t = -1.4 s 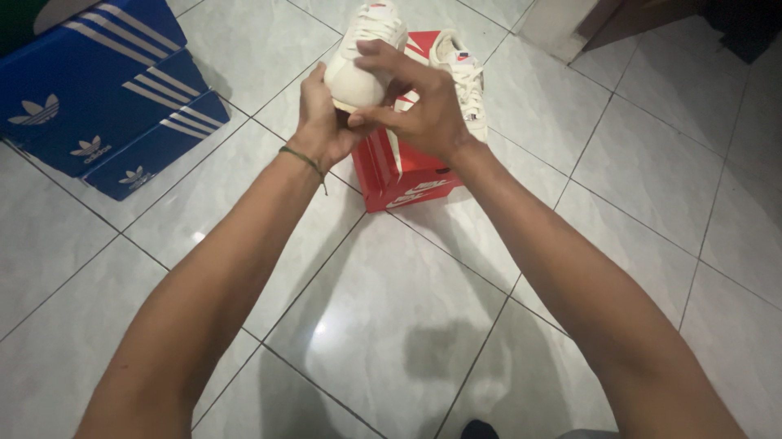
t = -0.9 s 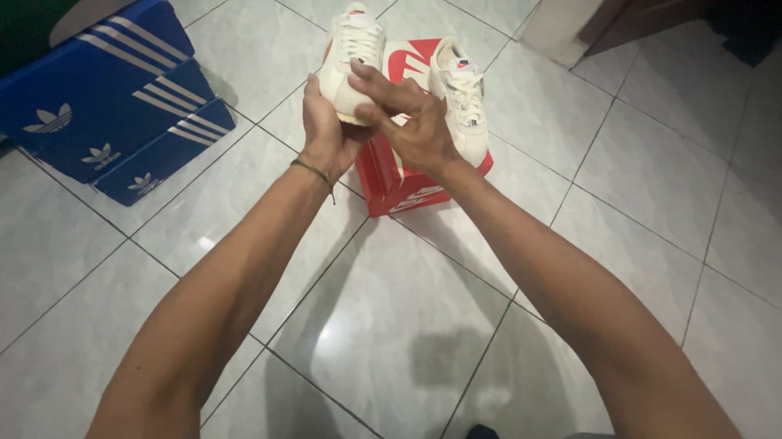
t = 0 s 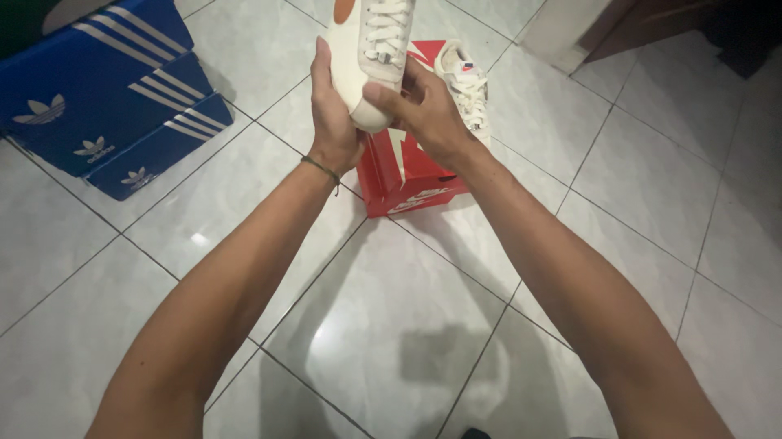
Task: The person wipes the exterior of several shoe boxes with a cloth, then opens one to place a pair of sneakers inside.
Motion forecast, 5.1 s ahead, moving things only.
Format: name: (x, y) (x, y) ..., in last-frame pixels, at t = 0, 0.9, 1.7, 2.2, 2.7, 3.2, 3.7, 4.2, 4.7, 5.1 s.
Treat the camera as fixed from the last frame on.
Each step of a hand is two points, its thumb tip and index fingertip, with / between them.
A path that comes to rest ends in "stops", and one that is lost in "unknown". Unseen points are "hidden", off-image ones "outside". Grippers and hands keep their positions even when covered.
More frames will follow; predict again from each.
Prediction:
white sneaker with orange swoosh: (374, 51) (377, 45) (398, 44) (417, 90) (401, 78) (405, 90) (402, 89) (392, 85) stops
white sneaker with loose laces: (468, 95) (468, 95) (468, 95) (468, 95) (468, 95) (477, 100) (469, 95) (435, 69) stops
left hand: (315, 44)/(368, 33) (323, 48)/(366, 30) (383, 69)/(365, 20) (376, 68)/(423, 86) (418, 91)/(411, 96) (442, 107)/(388, 110) (432, 113)/(383, 93) (408, 101)/(382, 100) outside outside
right hand: (375, 91)/(370, 62) (410, 56)/(380, 57) (422, 55)/(406, 56) (480, 45)/(473, 42) (498, 61)/(514, 56) (444, 137)/(478, 109) (451, 125)/(483, 83) (444, 103)/(479, 69) outside outside

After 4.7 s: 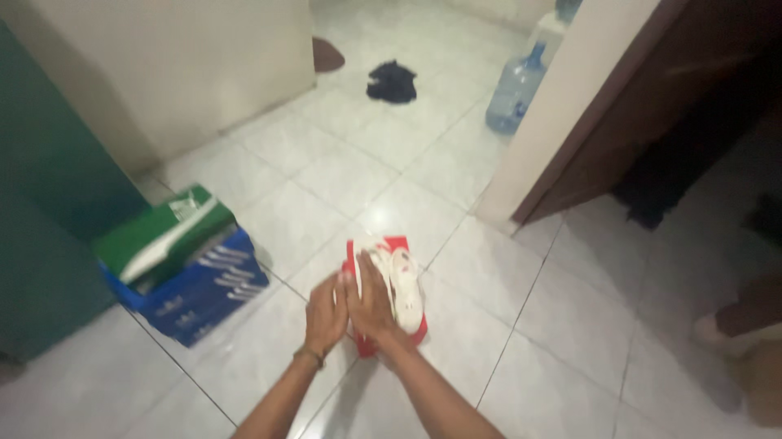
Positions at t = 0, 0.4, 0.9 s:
left hand: (343, 282)/(342, 272) (308, 247)/(304, 237) (231, 225)/(224, 215)
right hand: (348, 277)/(361, 255) (316, 233)/(331, 218) (240, 212)/(262, 191)

